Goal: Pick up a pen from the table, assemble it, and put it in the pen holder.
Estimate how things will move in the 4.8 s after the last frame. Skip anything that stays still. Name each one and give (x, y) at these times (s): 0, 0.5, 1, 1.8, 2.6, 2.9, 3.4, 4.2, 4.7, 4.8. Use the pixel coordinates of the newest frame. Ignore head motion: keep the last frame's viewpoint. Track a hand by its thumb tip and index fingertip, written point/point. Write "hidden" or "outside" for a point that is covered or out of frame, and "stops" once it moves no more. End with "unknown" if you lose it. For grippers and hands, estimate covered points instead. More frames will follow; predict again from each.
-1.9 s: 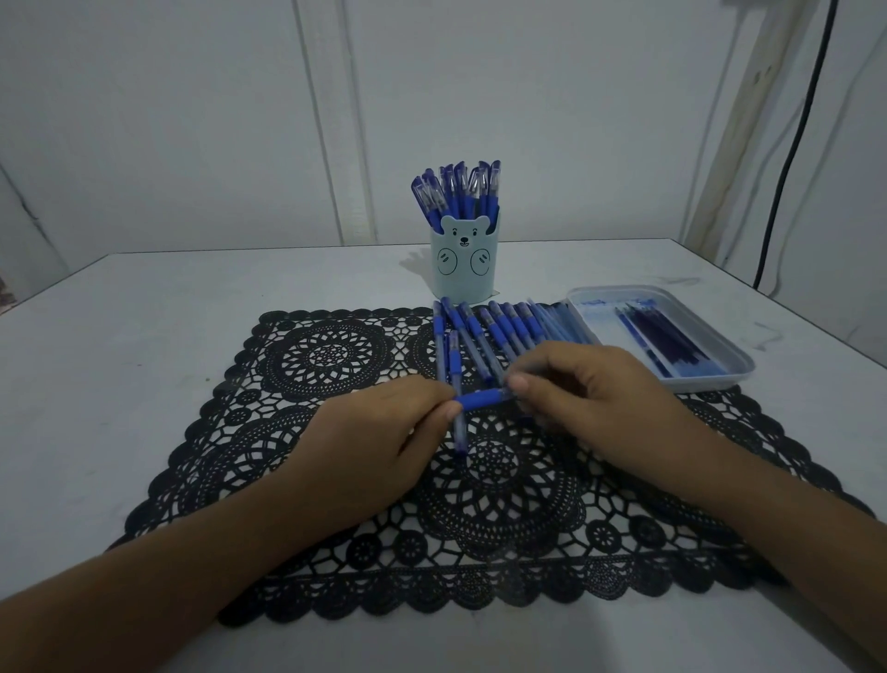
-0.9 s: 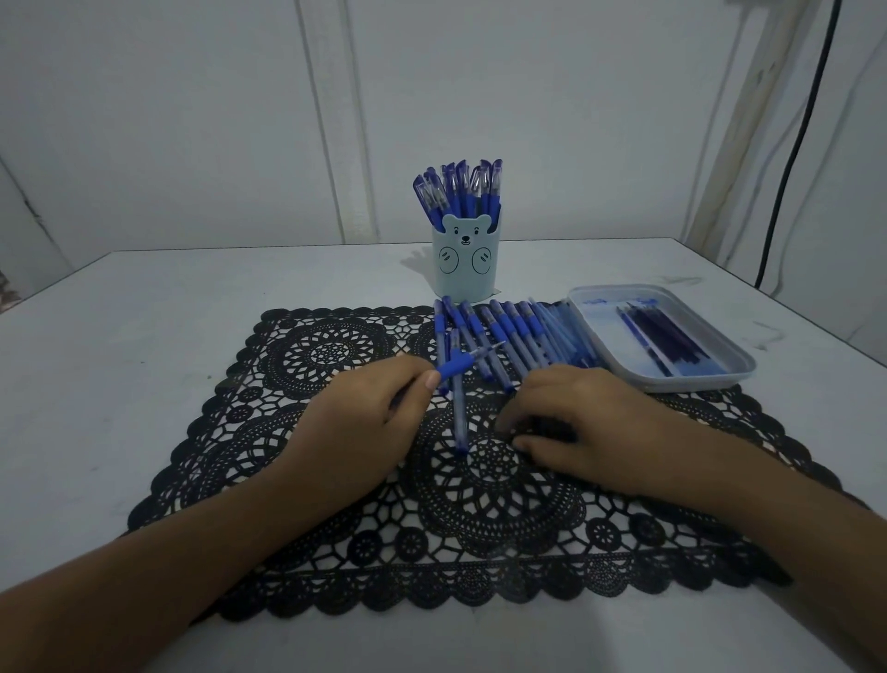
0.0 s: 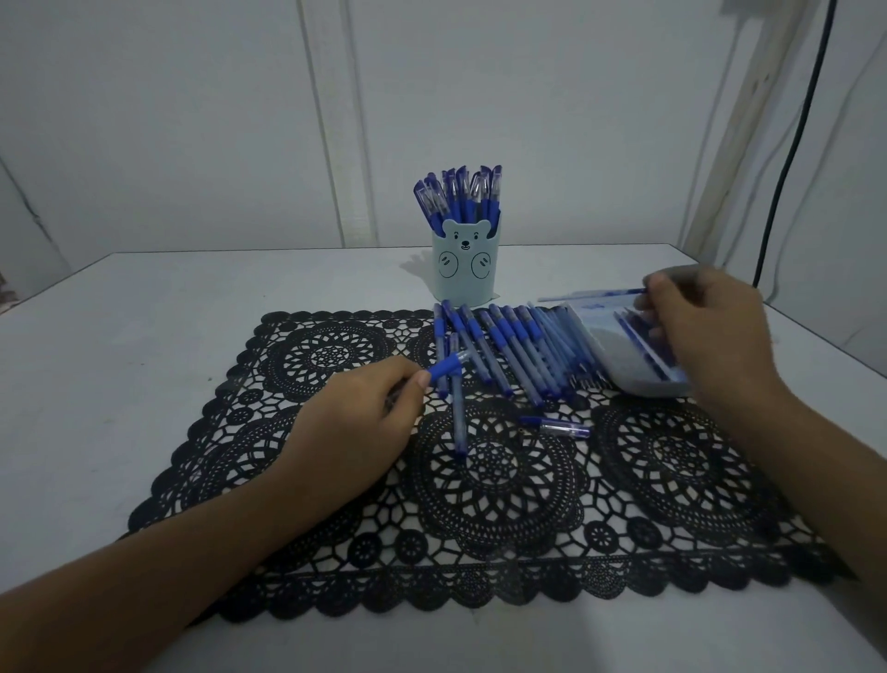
blue gel pen: (435, 372) (440, 372) (443, 376) (444, 376) (460, 389) (468, 398) (461, 386) (440, 360) (445, 367) (446, 367)
blue ink refill: hidden hidden (632, 330) (611, 300) (593, 307) (589, 323) (590, 326) (540, 283) (490, 336) (490, 336)
left hand: (424, 373)/(432, 388) (426, 376)/(434, 390) (429, 379)/(436, 395) (430, 382)/(438, 397) (450, 391)/(454, 395) (455, 398)/(466, 397) (450, 389)/(463, 419) (427, 360)/(445, 396) (429, 368)/(444, 403) (429, 368)/(442, 403)
right hand: (656, 270)/(641, 274) (591, 312)/(588, 308) (632, 355)/(642, 356) (625, 312)/(611, 309) (543, 341)/(529, 335) (533, 344)/(529, 348) (538, 342)/(536, 345) (565, 321)/(540, 285) (554, 317)/(529, 306) (576, 306)/(555, 313)

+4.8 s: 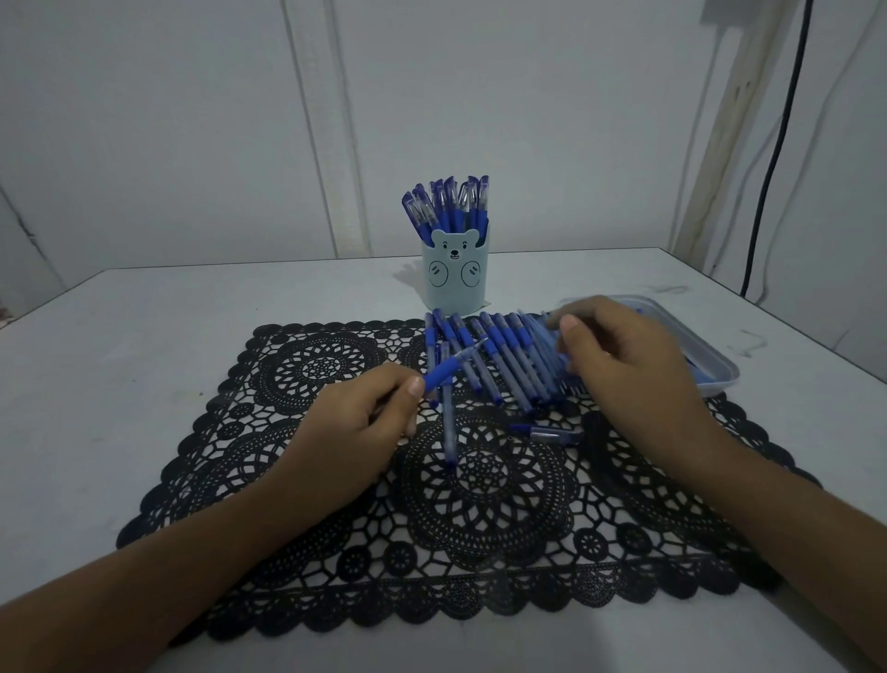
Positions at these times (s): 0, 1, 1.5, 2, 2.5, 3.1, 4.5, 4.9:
blue gel pen: (434, 377) (438, 382) (447, 393) (460, 412) (464, 416) (461, 409) (453, 413) (446, 415)
clear and blue pen cap: (546, 433) (546, 433) (546, 433) hidden hidden hidden (504, 399) (498, 402)
silver pen tip cone: hidden hidden (522, 360) (509, 398) (508, 407) (505, 403) hidden hidden
blue ink refill: (477, 346) (484, 353) (499, 368) hidden hidden hidden hidden hidden
left hand: (417, 379)/(430, 414) (422, 385)/(434, 418) (435, 397)/(444, 424) (447, 410)/(457, 420) (448, 413)/(459, 420) (448, 413)/(453, 407) (439, 409)/(456, 410) (458, 420)/(452, 399)
right hand: (562, 314)/(541, 322) (492, 436)/(485, 430) (517, 358)/(504, 349) (494, 369)/(515, 422) (497, 370)/(517, 421) (497, 369)/(538, 431) (484, 406)/(468, 401) (471, 415)/(463, 407)

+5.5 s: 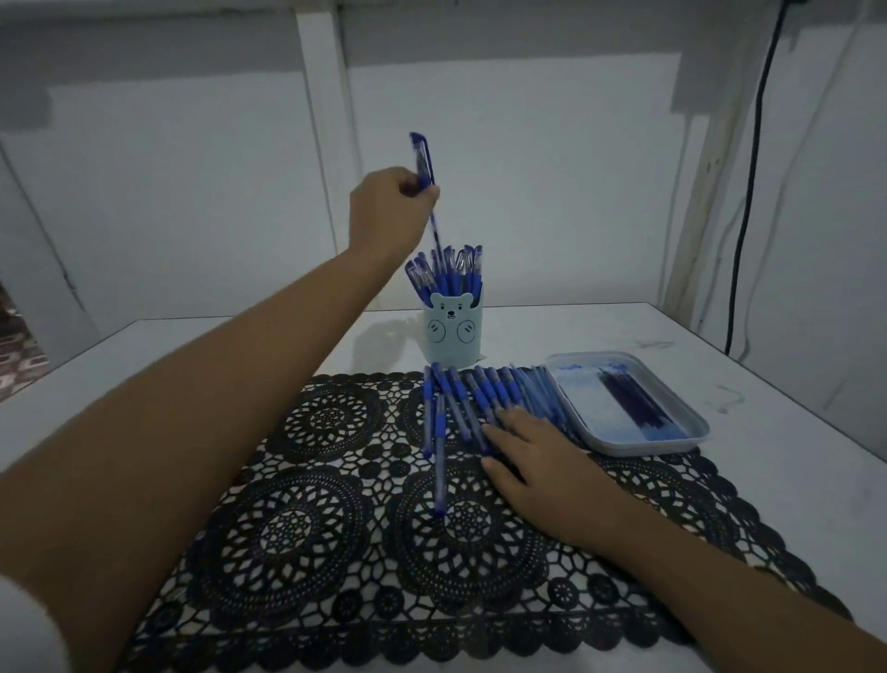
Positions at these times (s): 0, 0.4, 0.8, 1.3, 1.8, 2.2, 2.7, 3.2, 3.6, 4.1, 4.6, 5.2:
blue gel pen: (430, 203) (452, 276) (444, 280) hidden hidden hidden hidden hidden hidden hidden hidden hidden
blue gel pen: (428, 412) (428, 412) (428, 412) (428, 412) (413, 408) (406, 419) (438, 474) (423, 445) (436, 453) (437, 457) (438, 460) (426, 440)
clear and blue pen cap: (421, 154) (449, 259) hidden hidden hidden hidden hidden hidden hidden hidden hidden hidden
clear and blue pen cap: (428, 377) (428, 377) (428, 377) (428, 377) (426, 383) (459, 385) (487, 404) (515, 423) (510, 478) stops
silver pen tip cone: hidden hidden hidden hidden hidden hidden hidden (482, 429) (498, 441) (492, 445) (504, 447) (521, 406)
left hand: (435, 182)/(431, 190) (457, 274)/(444, 265) (443, 271)/(444, 242) (432, 405)/(422, 415) (420, 422)/(400, 417) (385, 423)/(401, 430) (437, 470)/(439, 466) (418, 442)/(418, 444) (425, 452)/(427, 448) (423, 453)/(433, 449) (427, 458)/(437, 457) (416, 438)/(422, 455)
right hand: (478, 453)/(473, 408) (477, 456)/(473, 411) (478, 454)/(470, 411) (476, 457)/(472, 416) (476, 456)/(472, 415) (484, 438)/(485, 382) (468, 485)/(483, 484) (515, 423)/(497, 407) (506, 400)/(510, 459) (487, 421)/(498, 464) (479, 448)/(485, 439) (509, 408)/(499, 397)

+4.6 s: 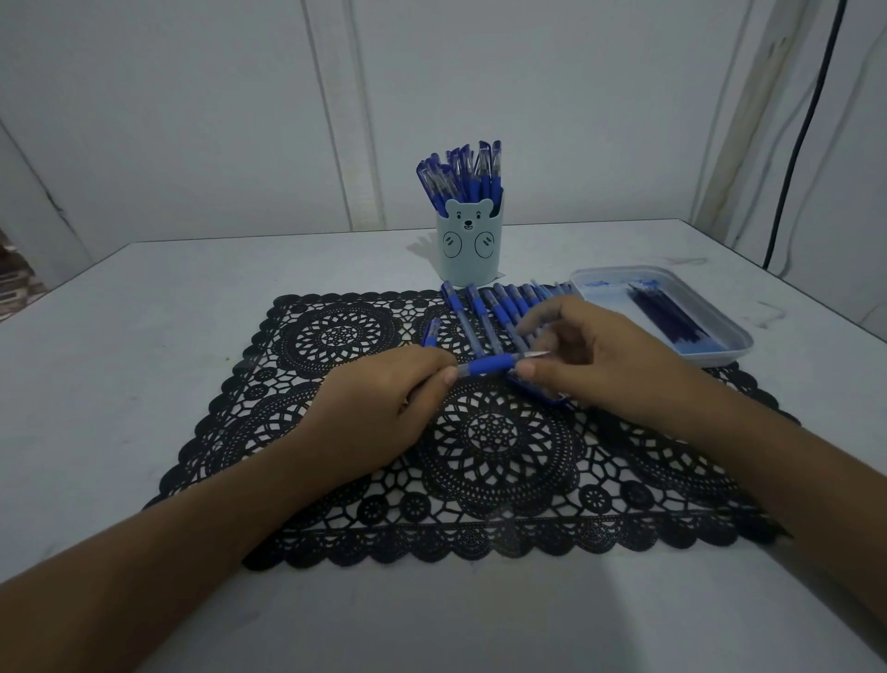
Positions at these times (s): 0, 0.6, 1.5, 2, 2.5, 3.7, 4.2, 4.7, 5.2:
blue gel pen: (464, 369) (450, 350) (447, 349) (444, 350) (447, 351) (442, 338) (445, 339) stops
silver pen tip cone: (535, 355) (552, 314) (551, 318) hidden hidden (558, 426) stops
pale used pen refill: hidden (521, 323) (519, 323) (518, 324) (519, 323) (568, 318) hidden hidden hidden
dark blue ink refill: hidden hidden hidden hidden hidden hidden (647, 300) (640, 302) (630, 265)
left hand: (452, 367)/(461, 368) (439, 349)/(445, 366) (434, 349)/(438, 367) (432, 350)/(439, 364) (435, 353)/(438, 365) (427, 342)/(433, 355) stops
right hand: (509, 355)/(515, 347) (541, 315)/(530, 303) (545, 318)/(552, 311) (479, 421)/(483, 418) (495, 394)/(481, 379) (562, 324)/(559, 312) (668, 303)/(683, 310) (655, 336)/(659, 330) (636, 278)/(643, 294)

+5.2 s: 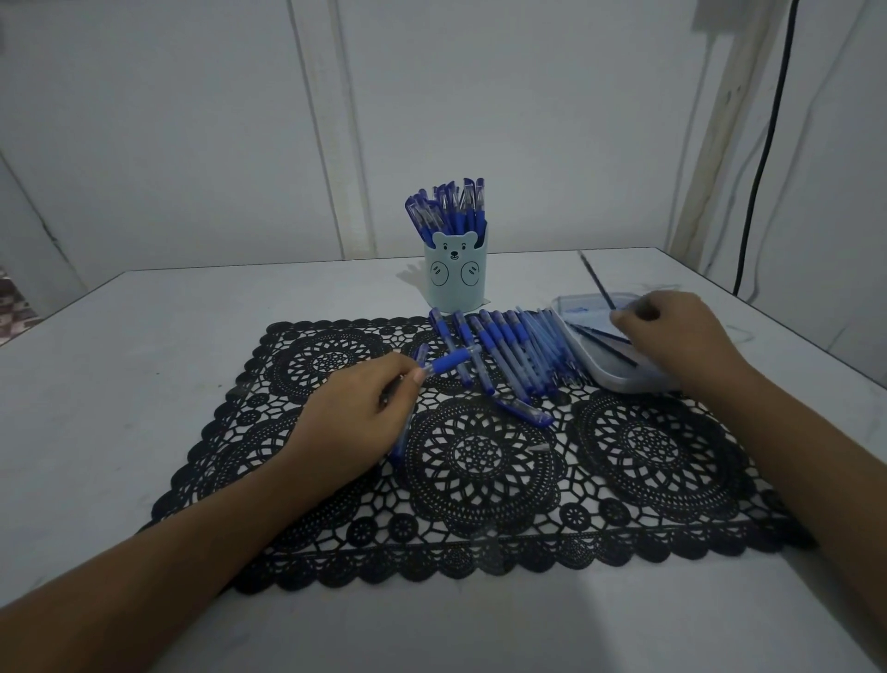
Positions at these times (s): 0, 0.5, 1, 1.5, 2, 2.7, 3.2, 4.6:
blue gel pen: (432, 369) (444, 376) (440, 373) (434, 366) (416, 344) (437, 367) (449, 379) (452, 386)
silver pen tip cone: (539, 447) (539, 447) (539, 447) (539, 447) (529, 401) (514, 330) (496, 362) (501, 378)
dark blue ink refill: (604, 293) (580, 301) (570, 311) (526, 315) (486, 277) (498, 335) hidden hidden
left hand: (418, 372)/(425, 382) (433, 387)/(440, 392) (432, 379)/(441, 388) (427, 369)/(433, 380) (403, 346)/(419, 365) (429, 375)/(435, 390) (439, 386)/(446, 395) (439, 390)/(446, 391)
right hand: (611, 305)/(617, 320) (535, 319)/(538, 319) (533, 322)/(533, 322) (506, 363)/(495, 350) (510, 441)/(496, 432) (524, 329)/(520, 323) (504, 352)/(499, 359) (505, 368)/(534, 407)

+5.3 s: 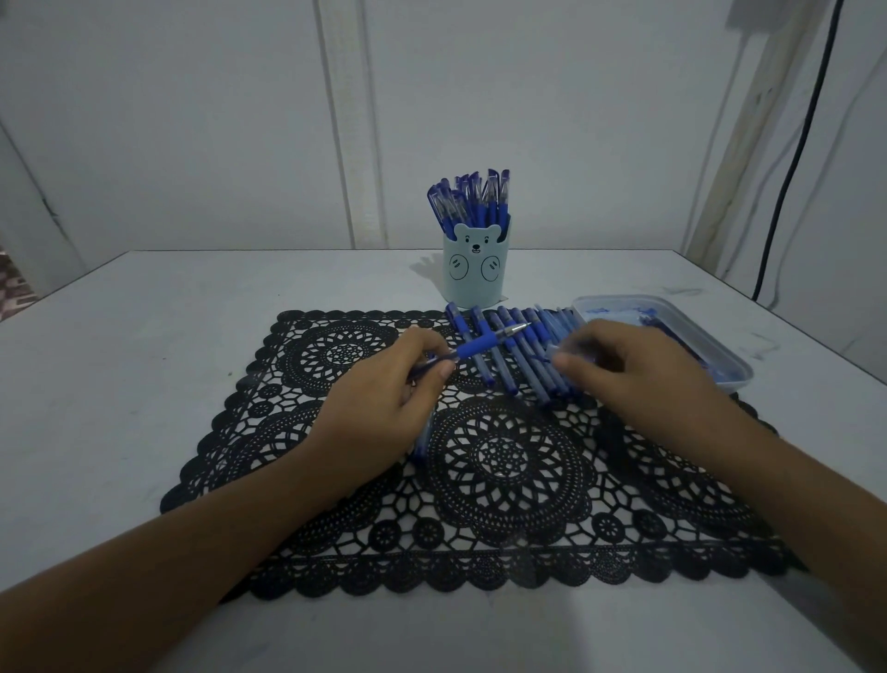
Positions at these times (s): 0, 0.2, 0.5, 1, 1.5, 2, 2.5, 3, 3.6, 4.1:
blue gel pen: (457, 352) (459, 356) (471, 370) (473, 386) (445, 163) (493, 173) hidden hidden hidden hidden
blue gel pen: (425, 430) (425, 430) (425, 430) (425, 430) (425, 430) (425, 430) (425, 430) (432, 364) (485, 405) (452, 369)
clear and blue pen cap: (572, 350) (575, 334) (558, 348) (536, 375) (491, 116) (495, 142) hidden hidden hidden hidden
silver pen tip cone: (520, 327) (522, 333) (533, 356) hidden hidden hidden hidden hidden hidden hidden
left hand: (450, 364)/(455, 363) (450, 365)/(454, 366) (462, 380)/(468, 375) (484, 391)/(480, 375) (463, 148)/(463, 134) (490, 166)/(485, 109) (462, 229)/(452, 237) (430, 353)/(421, 346) (472, 405)/(467, 408) (449, 380)/(446, 375)
right hand: (546, 352)/(549, 357) (557, 330)/(543, 331) (543, 349)/(532, 347) (512, 382)/(498, 362) (518, 392)/(510, 346) (519, 396)/(506, 354) (519, 395)/(504, 354) (518, 387)/(511, 338) (522, 440)/(504, 412) (535, 412)/(516, 386)

